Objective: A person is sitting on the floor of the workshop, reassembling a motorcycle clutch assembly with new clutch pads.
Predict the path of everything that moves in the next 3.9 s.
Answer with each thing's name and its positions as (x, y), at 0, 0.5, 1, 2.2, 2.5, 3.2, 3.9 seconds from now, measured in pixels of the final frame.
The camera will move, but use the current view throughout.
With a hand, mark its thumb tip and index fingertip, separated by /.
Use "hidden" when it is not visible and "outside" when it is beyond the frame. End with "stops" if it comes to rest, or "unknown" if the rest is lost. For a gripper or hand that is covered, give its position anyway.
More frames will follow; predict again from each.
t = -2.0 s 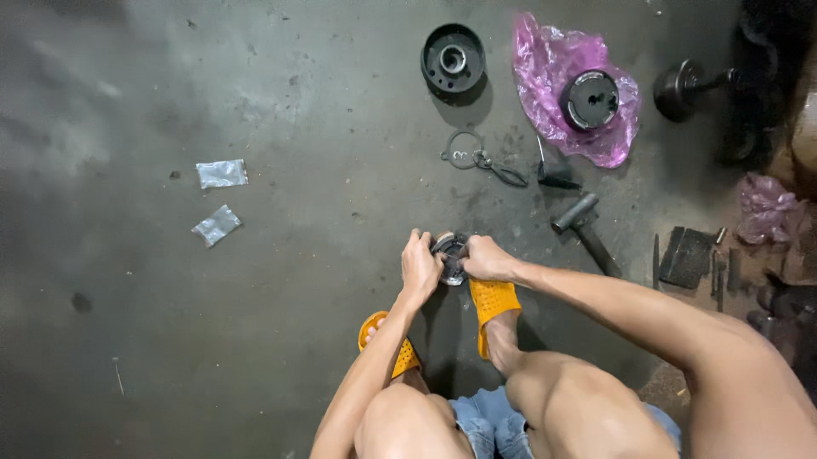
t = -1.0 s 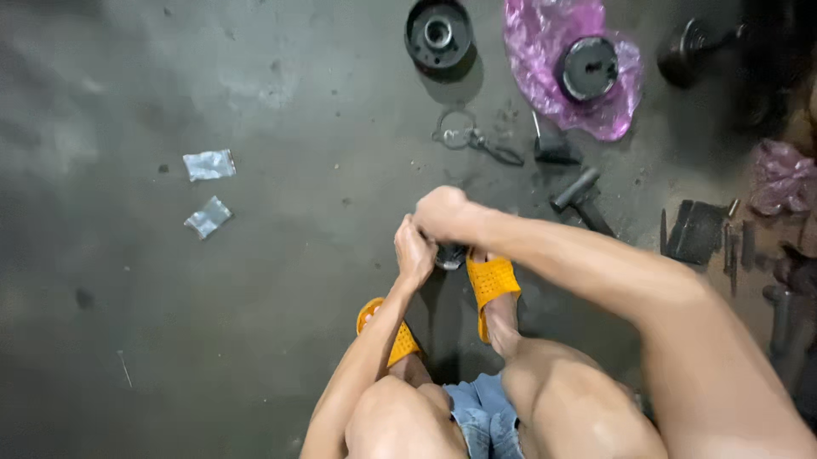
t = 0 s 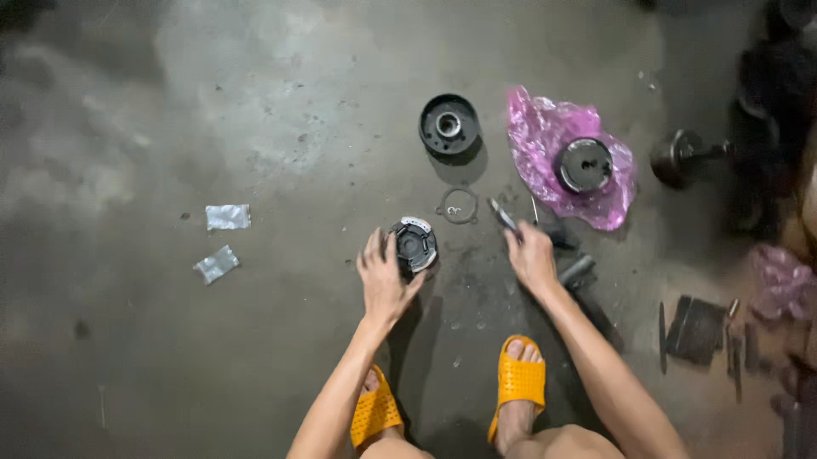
pliers: (506, 219) (472, 254) (437, 228) (446, 237) (446, 239) (449, 228) (479, 285)
left hand: (425, 276)/(394, 237) (436, 271)/(405, 229) (434, 270)/(404, 230) (436, 270)/(406, 226) (426, 281)/(418, 228) (434, 268)/(400, 226) (415, 281)/(402, 226)
right hand: (504, 247)/(511, 242) (467, 250)/(466, 255) (443, 229)/(432, 239) (441, 231)/(435, 236) (439, 235)/(439, 245) (437, 226)/(430, 234) (475, 212)/(485, 203)

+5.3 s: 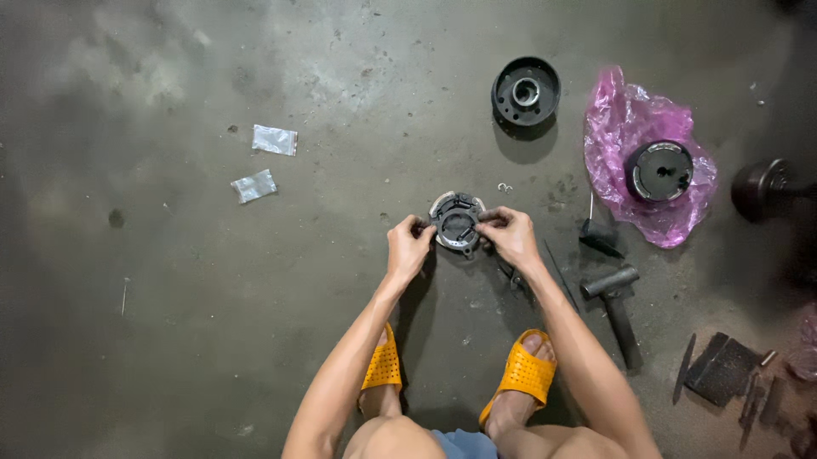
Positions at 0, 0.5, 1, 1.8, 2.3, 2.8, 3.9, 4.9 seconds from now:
pliers: (513, 275) (513, 275) (513, 275) (513, 275) (517, 257) (522, 240) (521, 228) (540, 266)
left hand: (434, 234)/(429, 234) (435, 236)/(426, 241) (443, 224)/(427, 220) (443, 222)/(429, 225) (442, 221)/(428, 220) (441, 221)/(428, 219) (442, 218)/(428, 218) (492, 195)/(493, 189)
right hand: (478, 232)/(482, 223) (477, 218)/(484, 215) (472, 235)/(489, 224) (487, 234)/(508, 239) (513, 282)/(531, 277) (525, 232)/(514, 240) (506, 219)/(497, 227) (522, 284)/(507, 285)

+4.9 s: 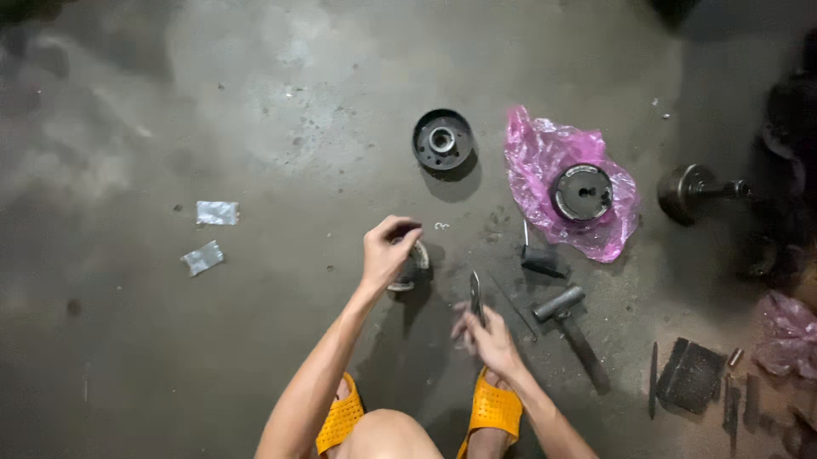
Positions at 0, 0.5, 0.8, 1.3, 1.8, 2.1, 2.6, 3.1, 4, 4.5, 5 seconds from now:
pliers: (476, 297) (364, 289) (369, 288) (374, 294) (461, 280) (438, 250) (467, 328) (429, 310) (428, 297) stops
thin metal retaining ring: (402, 260) (401, 261) (401, 261) (401, 261) (401, 261) (402, 258) (422, 270) (409, 272) (413, 261) stops
small silver circlip: hidden (358, 266) (359, 273) (367, 280) (353, 240) (353, 240) (353, 240) (353, 240) hidden hidden hidden
left hand: (419, 236)/(419, 231) (356, 281)/(351, 277) (352, 286)/(348, 286) (363, 293)/(359, 296) (364, 266)/(357, 254) (403, 263)/(376, 256) (423, 289)/(417, 291) (405, 296)/(398, 294) (346, 245)/(352, 244) (401, 285)/(401, 281) (409, 290)/(406, 289)
right hand: (465, 316)/(454, 318) (365, 302)/(378, 323) (370, 305)/(386, 316) (377, 309)/(390, 328) (455, 294)/(445, 304) (432, 262)/(422, 269) (463, 344)/(460, 348) (424, 323)/(432, 336) (426, 310)/(429, 323) stops

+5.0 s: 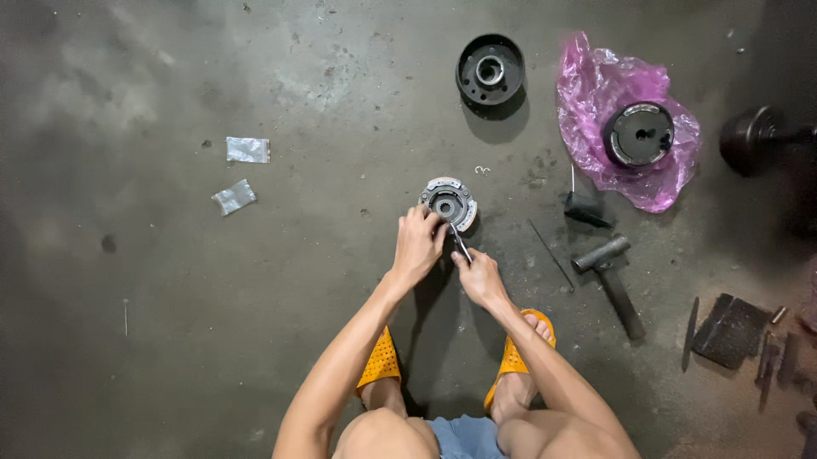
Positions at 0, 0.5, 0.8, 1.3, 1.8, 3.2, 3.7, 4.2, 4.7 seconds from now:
pliers: (461, 245) (462, 248) (473, 260) (470, 238) (465, 235) (454, 229) (512, 248) (497, 216) (448, 212)
small silver circlip: (479, 170) (479, 170) (479, 170) (479, 170) (479, 170) (479, 170) (467, 176) (453, 183) (436, 192)
left hand: (446, 233)/(442, 232) (445, 237)/(448, 235) (440, 240)/(441, 231) (429, 238)/(439, 232) (429, 238)/(440, 232) (432, 240)/(433, 236) (479, 169)/(480, 167) (463, 186)/(462, 177) (431, 205)/(432, 198)
right hand: (459, 255)/(463, 271) (461, 263)/(466, 281) (469, 262)/(470, 271) (459, 234)/(473, 236) (464, 230)/(476, 239) (458, 245)/(461, 250) (508, 260)/(497, 268) (500, 231)/(498, 251) (451, 226)/(459, 247)

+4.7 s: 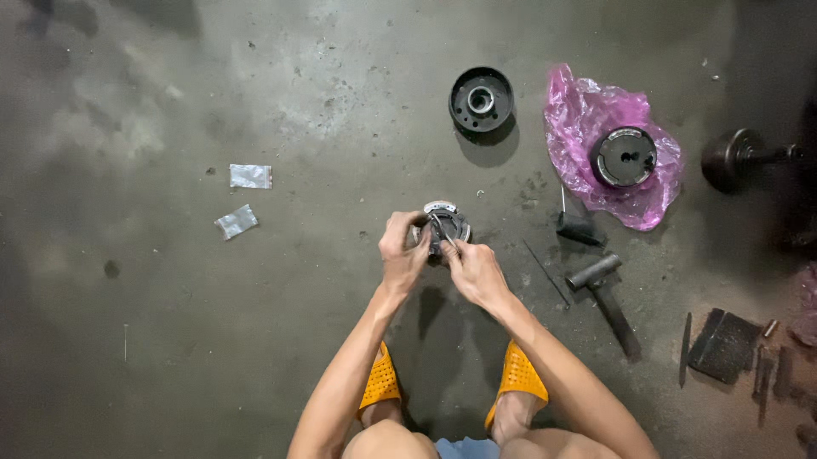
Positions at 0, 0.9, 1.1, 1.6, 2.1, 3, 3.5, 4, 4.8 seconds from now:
pliers: (444, 235) (447, 238) (465, 243) (502, 254) (498, 229) (469, 276) (464, 263) stops
small silver circlip: (431, 217) hidden hidden (388, 201) (388, 201) (388, 201) (388, 201) (388, 201) hidden
left hand: (427, 229)/(428, 222) (437, 235)/(436, 234) (399, 214)/(399, 211) (444, 265)/(461, 218) (449, 242)/(422, 245) (450, 241)/(444, 242) (444, 240)/(440, 238) (384, 222)/(385, 217) (380, 205)/(379, 205)
right hand: (447, 249)/(455, 269) (450, 252)/(456, 273) (466, 251)/(465, 271) (498, 263)/(486, 275) (490, 246)/(486, 254) (468, 291)/(464, 292) (456, 277)/(465, 289) (454, 271)/(461, 286) (457, 270)/(466, 286)

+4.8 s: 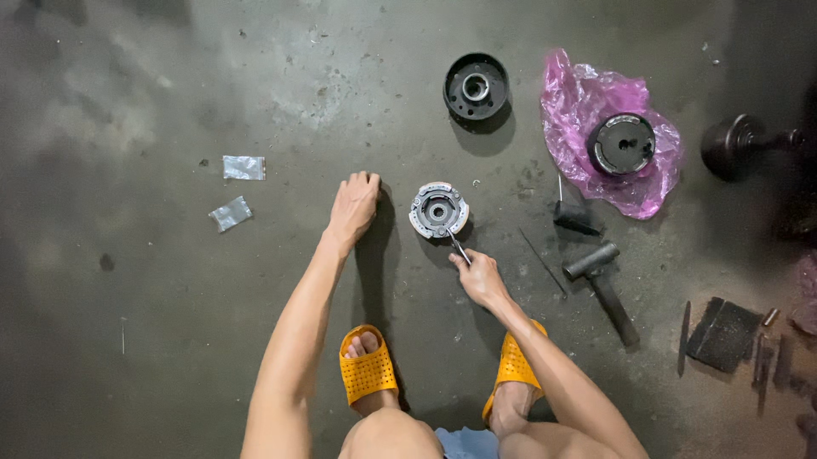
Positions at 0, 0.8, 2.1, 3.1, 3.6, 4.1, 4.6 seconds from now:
pliers: (460, 249) (458, 247) (472, 257) (459, 244) (465, 246) (462, 245) (459, 221)
left hand: (375, 195)/(374, 195) (441, 231)/(438, 229) (439, 248)/(438, 237) (423, 247)/(434, 241) (422, 246)/(434, 240) (425, 247)/(435, 241) (421, 246)/(427, 241)
right hand: (454, 260)/(462, 276) (454, 260)/(462, 275) (461, 269)/(469, 270) (433, 252)/(455, 258) (439, 231)/(460, 237) (442, 232)/(460, 247) (465, 233)/(475, 244)

